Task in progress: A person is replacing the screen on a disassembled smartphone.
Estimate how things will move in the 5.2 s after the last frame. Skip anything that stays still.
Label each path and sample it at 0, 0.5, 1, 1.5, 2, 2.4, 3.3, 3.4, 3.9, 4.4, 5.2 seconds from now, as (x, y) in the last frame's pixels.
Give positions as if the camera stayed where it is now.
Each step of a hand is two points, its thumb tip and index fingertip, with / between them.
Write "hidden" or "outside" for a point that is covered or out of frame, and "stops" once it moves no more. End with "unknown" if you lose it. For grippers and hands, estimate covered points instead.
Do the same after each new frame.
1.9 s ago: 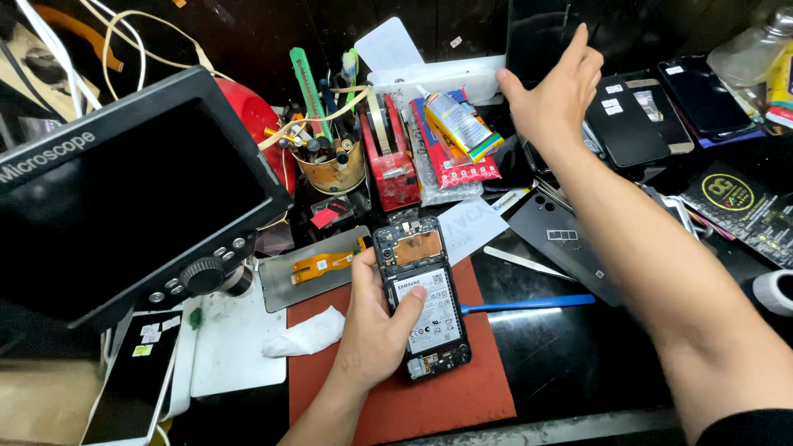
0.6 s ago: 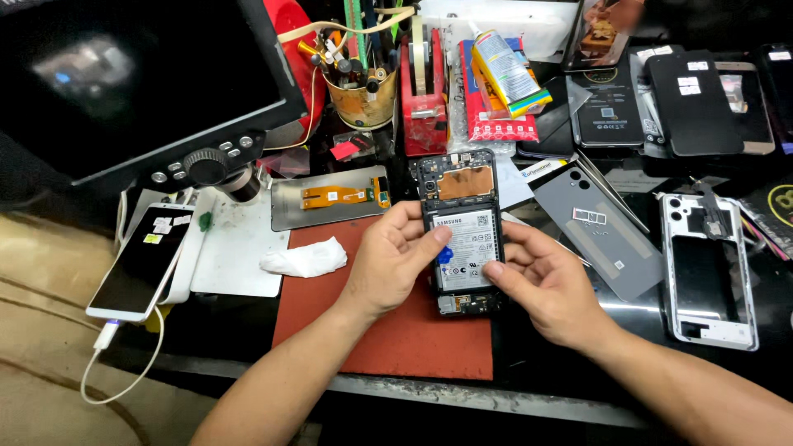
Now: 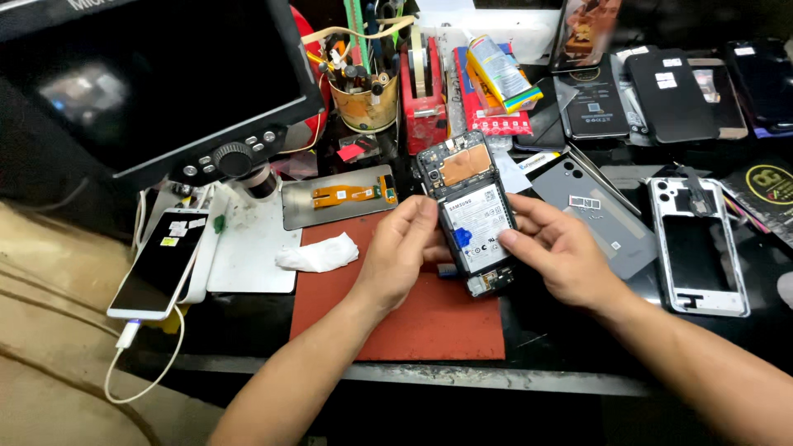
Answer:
opened Samsung phone chassis with battery: (471, 216) (459, 217) (458, 218) (489, 191) (488, 194) (478, 208) (464, 216) (465, 218) (471, 209) (463, 221) (468, 214)
left hand: (431, 203)/(454, 211) (451, 222)/(443, 215) (448, 217)/(440, 209) (453, 220)/(467, 208) (460, 229)/(466, 213) (460, 232)/(437, 242) (447, 219)/(433, 221) (448, 219)/(430, 224) (433, 214)/(446, 208) (450, 220)/(431, 229) (445, 217)/(451, 200)
right hand: (504, 234)/(495, 195) (500, 244)/(492, 204) (512, 256)/(492, 210) (515, 237)/(510, 192) (512, 243)/(507, 193) (504, 257)/(499, 207) (495, 266)/(488, 214) (493, 266)/(486, 213) (504, 252)/(496, 203) (493, 268)/(486, 213) (496, 265)/(490, 214)

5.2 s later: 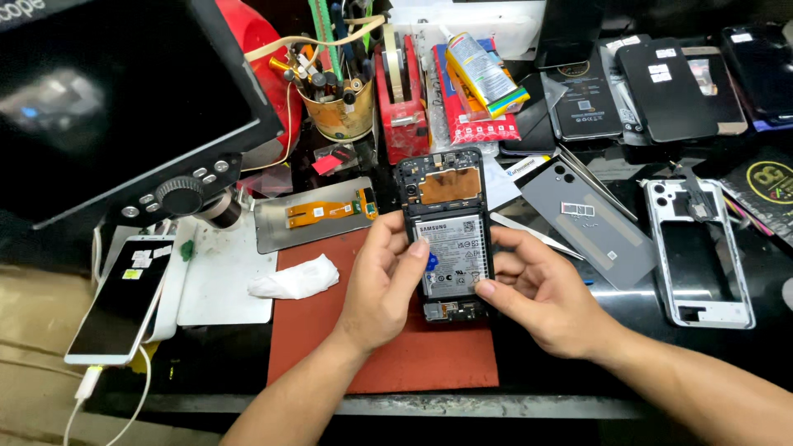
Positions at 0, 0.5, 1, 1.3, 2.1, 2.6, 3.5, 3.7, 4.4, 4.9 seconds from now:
opened Samsung phone chassis with battery: (449, 237) (469, 264) (478, 269) (482, 269) (486, 275) (496, 277) (476, 310) (476, 310) (471, 300) (470, 300)
left hand: (423, 244)/(430, 221) (447, 266)/(451, 239) (460, 281)/(459, 253) (466, 286)/(462, 255) (470, 296)/(465, 266) (476, 303)/(474, 274) (454, 277)/(447, 249) (457, 281)/(443, 256) (453, 288)/(441, 257) (457, 289)/(440, 264)
right hand: (482, 290)/(474, 234) (518, 251)/(498, 219) (517, 255)/(508, 224) (523, 256)/(515, 226) (526, 252)/(516, 239) (531, 262)/(528, 251) (489, 299)/(468, 280) (487, 300)/(466, 281) stops

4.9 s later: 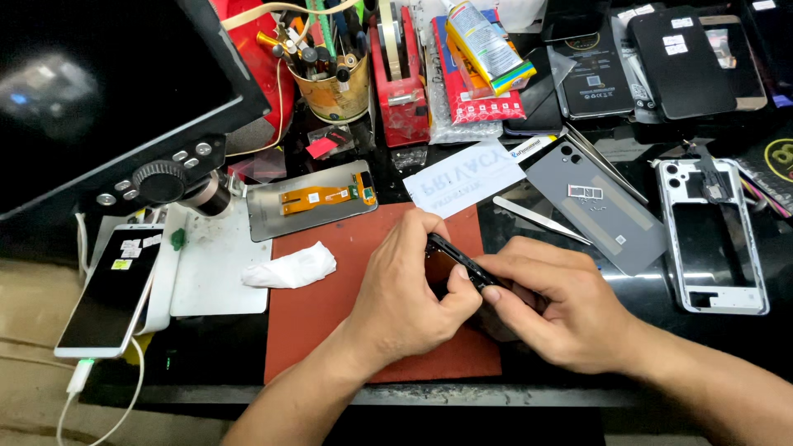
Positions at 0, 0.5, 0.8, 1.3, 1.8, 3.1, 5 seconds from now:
opened Samsung phone chassis with battery: (472, 285) (471, 281) (471, 283) (475, 285) (481, 245) (404, 211) (422, 218)
left hand: (458, 274)/(440, 247) (452, 273)/(442, 242) (455, 276)/(441, 249) (451, 265)/(444, 226) (463, 267)/(456, 211) (378, 217)/(386, 182) (425, 255)/(385, 183)
right hand: (488, 290)/(465, 268) (490, 290)/(470, 267) (487, 293)/(467, 271) (489, 285)/(469, 264) (520, 230)/(512, 230) (566, 178)/(554, 169) (734, 234)/outside

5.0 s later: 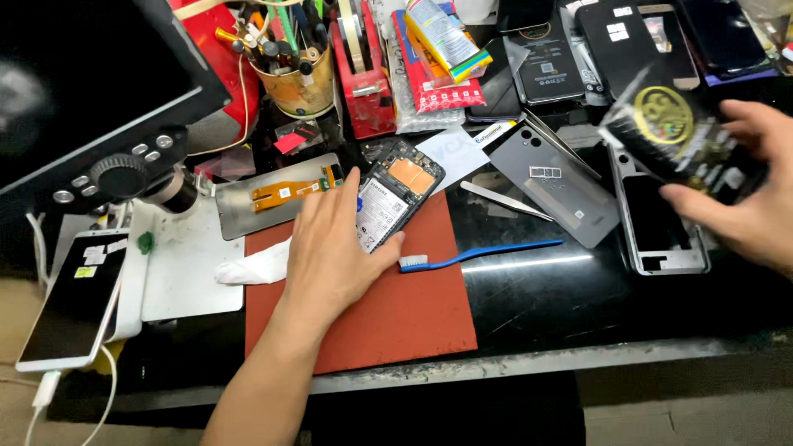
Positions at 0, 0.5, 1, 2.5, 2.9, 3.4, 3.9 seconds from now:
opened Samsung phone chassis with battery: (390, 198) (416, 195) stops
black and gold OG screen package: (684, 136) (398, 206) (370, 223) (384, 208) (391, 215) (398, 182) (611, 157)
replacement screen with orange flex cable and printed black front film: hidden hidden hidden hidden (428, 213) (583, 93) (685, 55)
left hand: (397, 238)/(354, 170) (379, 226)/(368, 166) (404, 259)/(346, 171) (387, 221)/(340, 169) (376, 234)/(390, 181) (402, 217)/(377, 149) (614, 215)/(599, 107)
right hand: (674, 196)/(726, 103) (435, 265)/(429, 170) (433, 279)/(420, 170) (606, 162)/(607, 153) (442, 218)/(409, 206) (694, 62)/(670, 78) (783, 55)/(757, 61)

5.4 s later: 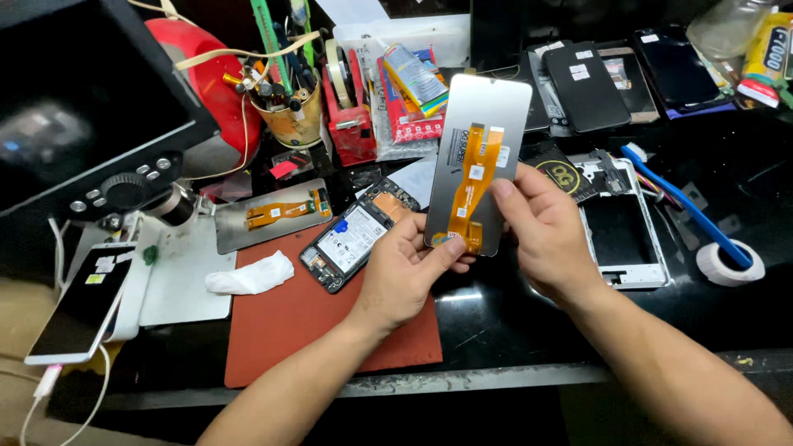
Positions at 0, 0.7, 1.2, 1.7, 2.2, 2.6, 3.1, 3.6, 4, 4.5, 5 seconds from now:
replacement screen with orange flex cable and printed black front film: (478, 165) (430, 142) (429, 142) (501, 172) (502, 176) (481, 192) (449, 172) (487, 199) (506, 186) (480, 170) (444, 151)
left hand: (462, 242)/(455, 229) (426, 218)/(419, 218) (423, 216)/(419, 217) (467, 246)/(460, 234) (463, 253)/(464, 233) (458, 243)/(455, 243) (434, 223)/(432, 234) (462, 244)/(457, 251) (473, 266)/(470, 248) (452, 237)/(448, 243) (432, 224)/(425, 234)
right hand: (502, 182)/(484, 162) (437, 236)/(439, 201) (443, 232)/(440, 212) (500, 182)/(497, 167) (503, 183)/(499, 169) (481, 197)/(475, 190) (435, 241)/(432, 224) (480, 200)/(478, 200) (501, 178)/(492, 176) (493, 187)/(481, 209) (449, 241)/(464, 247)

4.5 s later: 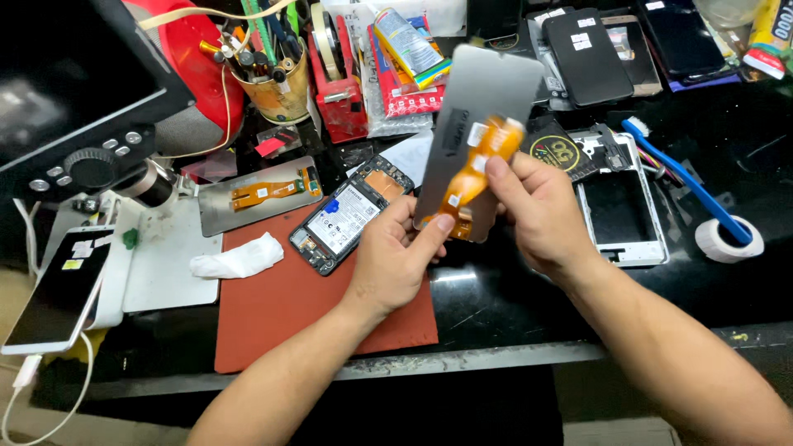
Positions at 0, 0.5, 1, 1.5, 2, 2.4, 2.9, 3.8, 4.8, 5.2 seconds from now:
opened Samsung phone chassis with battery: (349, 214) (349, 214) (349, 214) (349, 214) (349, 214) (349, 214) (349, 214) (349, 214) (366, 200) (352, 168)
replacement screen with orange flex cable and printed black front film: (478, 144) (440, 124) (442, 121) (436, 118) (442, 121) (449, 124) (446, 124) (495, 155) (527, 145) (537, 133)
left hand: (449, 216)/(444, 222) (427, 202)/(420, 212) (428, 201)/(422, 207) (425, 198)/(421, 201) (431, 199)/(424, 212) (432, 204)/(426, 210) (430, 203)/(427, 210) (468, 231)/(463, 221) (379, 231)/(352, 167) (343, 175)/(356, 129)
right hand: (492, 162)/(479, 186) (445, 219)/(461, 226) (449, 218)/(452, 231) (440, 214)/(447, 218) (446, 215)/(449, 225) (462, 195)/(462, 214) (437, 223)/(443, 220) (506, 155)/(463, 164) (588, 128)/(514, 97) (576, 133)/(514, 104)

